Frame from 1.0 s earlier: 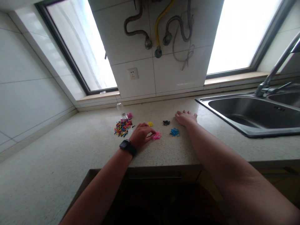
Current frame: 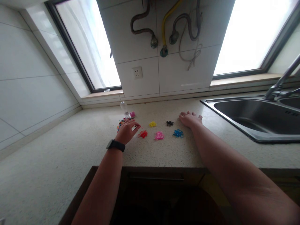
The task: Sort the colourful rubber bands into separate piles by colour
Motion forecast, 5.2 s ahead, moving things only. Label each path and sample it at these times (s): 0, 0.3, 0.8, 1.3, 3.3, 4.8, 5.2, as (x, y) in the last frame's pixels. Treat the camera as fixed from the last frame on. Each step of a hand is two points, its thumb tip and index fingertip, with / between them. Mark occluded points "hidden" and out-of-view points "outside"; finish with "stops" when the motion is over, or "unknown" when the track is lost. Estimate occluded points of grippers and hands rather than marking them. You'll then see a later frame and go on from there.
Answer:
left hand: (140, 127)/(140, 127) (138, 128)/(140, 127) (109, 117)/(115, 120) (115, 116)/(120, 120) unknown
right hand: (181, 115)/(181, 113) (181, 115)/(181, 113) (181, 114)/(183, 111) (146, 118)/(146, 118) (179, 110)/(178, 113) (183, 107)/(186, 112) (181, 107)/(185, 112)

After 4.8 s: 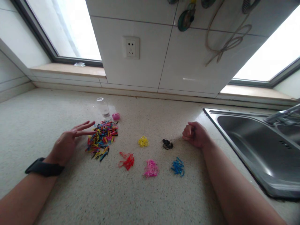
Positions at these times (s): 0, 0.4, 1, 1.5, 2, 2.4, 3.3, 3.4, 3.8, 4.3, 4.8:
pale pink rubber band: hidden hidden hidden hidden (103, 125) (129, 146) (142, 166) (142, 165) (141, 164) (142, 168) (141, 170)
left hand: (78, 130)/(94, 131) (82, 128)/(98, 130) (102, 133)/(106, 126) (100, 132)/(103, 131) (101, 128)/(103, 126) (125, 146)/(126, 143) (138, 169)/(137, 165) (138, 169)/(137, 165) (137, 167)/(136, 164) (137, 168)/(137, 166) (138, 170)/(137, 168)
right hand: (188, 123)/(192, 133) (187, 123)/(191, 132) (187, 120)/(188, 129) (187, 118)/(186, 127) (188, 117)/(185, 126) stops

